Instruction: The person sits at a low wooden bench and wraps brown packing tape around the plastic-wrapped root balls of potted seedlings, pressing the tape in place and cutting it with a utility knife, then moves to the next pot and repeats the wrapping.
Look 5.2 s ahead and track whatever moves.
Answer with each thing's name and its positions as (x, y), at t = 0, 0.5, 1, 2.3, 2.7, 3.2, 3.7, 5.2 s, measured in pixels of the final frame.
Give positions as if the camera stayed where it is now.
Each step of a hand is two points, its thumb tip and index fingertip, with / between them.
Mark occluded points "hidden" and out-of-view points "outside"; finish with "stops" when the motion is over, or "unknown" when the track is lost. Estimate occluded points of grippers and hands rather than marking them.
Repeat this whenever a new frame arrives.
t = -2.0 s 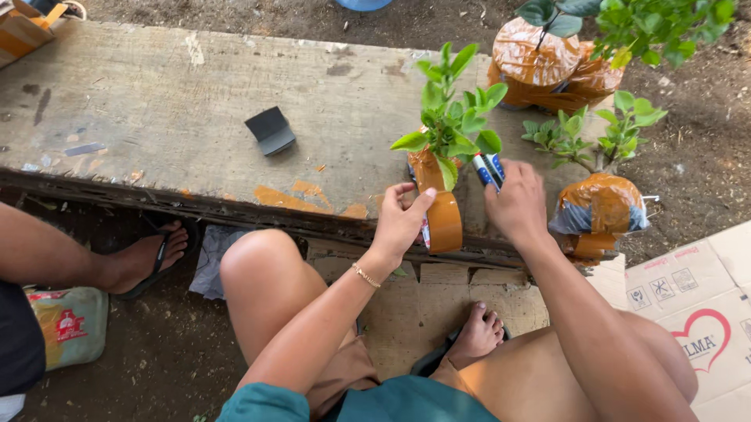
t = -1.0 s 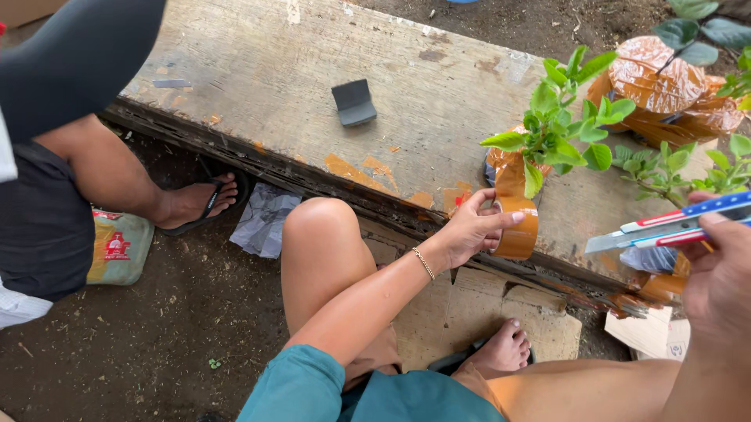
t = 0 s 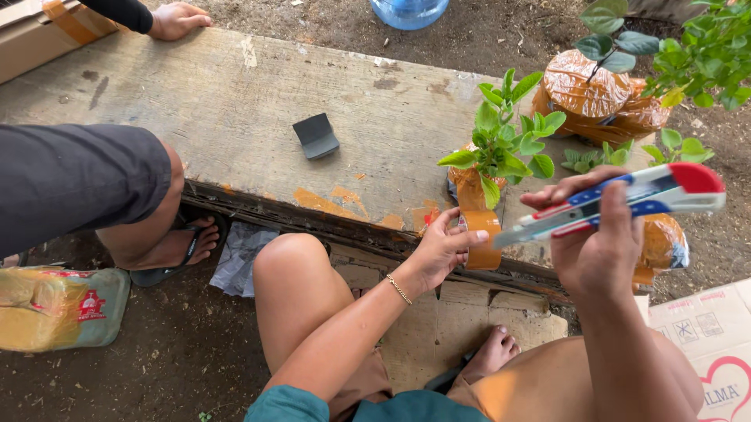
roll of brown packing tape: (481, 239) (483, 239) (479, 242) (475, 242) (444, 240) (452, 287) (454, 290) (452, 324)
red, white and blue utility knife: (616, 202) (610, 206) (548, 203) (578, 198) (537, 210) (561, 207) stops
small leafy seedling with tape-wrapped root ball: (478, 178) (478, 178) (478, 178) (478, 178) (478, 178) (477, 183) (477, 174) (458, 190)
left hand: (481, 236)/(469, 210) (488, 239)/(454, 207) (483, 241)/(452, 212) (478, 241)/(462, 211) (440, 218)/(462, 216) (457, 287)/(480, 272) (460, 291)/(481, 273) (453, 332)/(486, 314)
right hand: (617, 186)/(588, 182) (568, 206)/(581, 183) (512, 213)/(519, 204) (546, 205)/(559, 210) (520, 219)/(546, 199) (479, 187)/(493, 168) (448, 187)/(477, 162) (461, 197)/(467, 178)

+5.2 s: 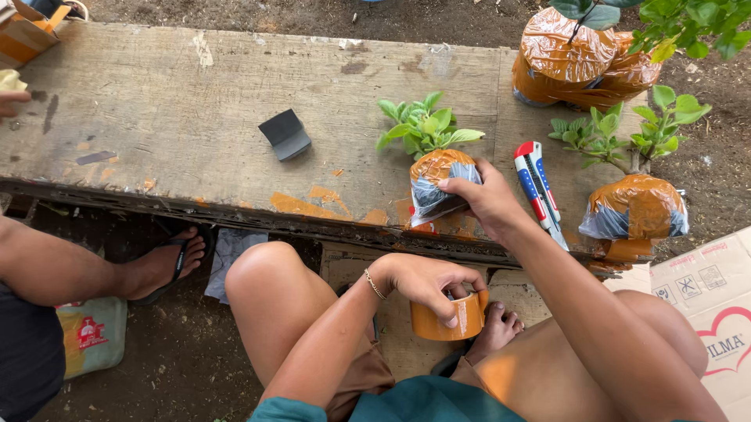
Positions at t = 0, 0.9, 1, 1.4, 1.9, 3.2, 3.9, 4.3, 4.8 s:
roll of brown packing tape: (448, 314) (456, 319) (463, 284) (503, 232) (482, 298) (469, 231) (465, 225) (465, 228) (463, 231)
small leafy seedling with tape-wrapped root ball: (441, 176) (463, 177) stops
left hand: (449, 324)/(483, 300) (454, 341)/(484, 291) (457, 310)/(478, 246) (484, 222)/(488, 202) (466, 248)/(470, 249) (464, 165)/(452, 148) (459, 164)/(428, 134) (458, 162)/(423, 135) (448, 172)/(446, 186)
right hand: (444, 184)/(451, 161) (510, 175)/(529, 155) (547, 186)/(542, 173) (485, 276)/(514, 240) (480, 356)/(494, 303) (464, 229)/(458, 222) (459, 223)/(456, 212) stops

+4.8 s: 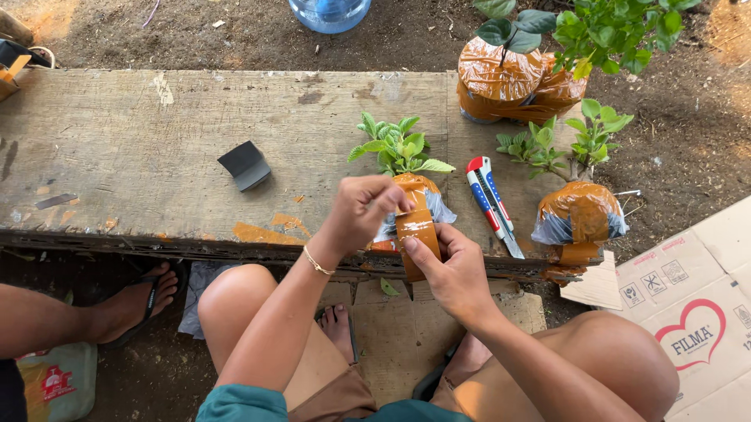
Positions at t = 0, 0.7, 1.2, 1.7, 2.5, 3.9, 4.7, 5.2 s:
roll of brown packing tape: (419, 247) (420, 246) (420, 246) (419, 248) (423, 251) (426, 317) (431, 315) (429, 324)
left hand: (398, 192)/(399, 206) (402, 161)/(410, 187) (401, 158)/(405, 186) (407, 175)/(432, 189) (427, 178)/(439, 190) (402, 252)/(387, 227) (428, 302)/(425, 278) (424, 297)/(432, 286)
right hand: (411, 242)/(410, 233) (412, 241)/(412, 232) (411, 243)/(412, 236) (412, 243)/(412, 238) (415, 276)/(414, 260) (434, 306)/(428, 303) (399, 239)/(401, 201) (395, 239)/(402, 197)

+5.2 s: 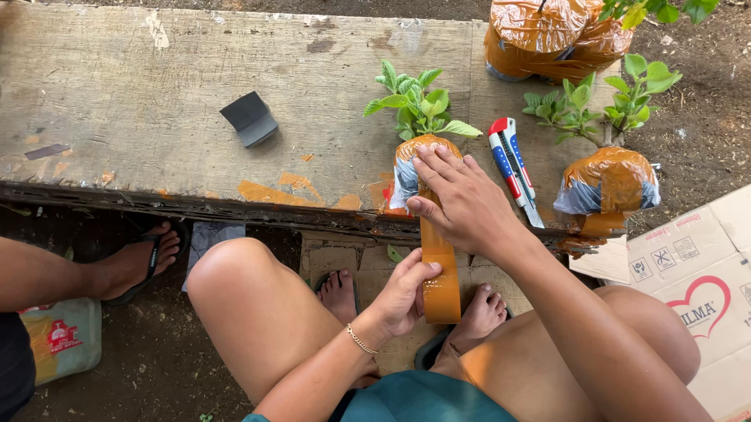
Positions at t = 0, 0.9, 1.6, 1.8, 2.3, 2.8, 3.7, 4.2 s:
roll of brown packing tape: (440, 291) (441, 290) (441, 289) (443, 285) (432, 282) (430, 285) (420, 296) (432, 319)
red, white and blue utility knife: (514, 169) (528, 147) (502, 251) (493, 257) (520, 215) (496, 159) (504, 148) (504, 148)
left hand: (436, 264)/(445, 253) (437, 276)/(439, 256) (445, 279)/(439, 252) (444, 269)/(439, 247) (438, 273)/(434, 247) (438, 289)/(433, 255) (426, 299)/(442, 271) (435, 328)/(450, 301)
right hand: (411, 202)/(418, 158) (512, 169)/(537, 145) (477, 262)/(473, 236) (469, 266)/(466, 239) (491, 222)/(511, 208) (492, 175)/(509, 157) (430, 198)/(442, 150) (450, 206)/(460, 141)

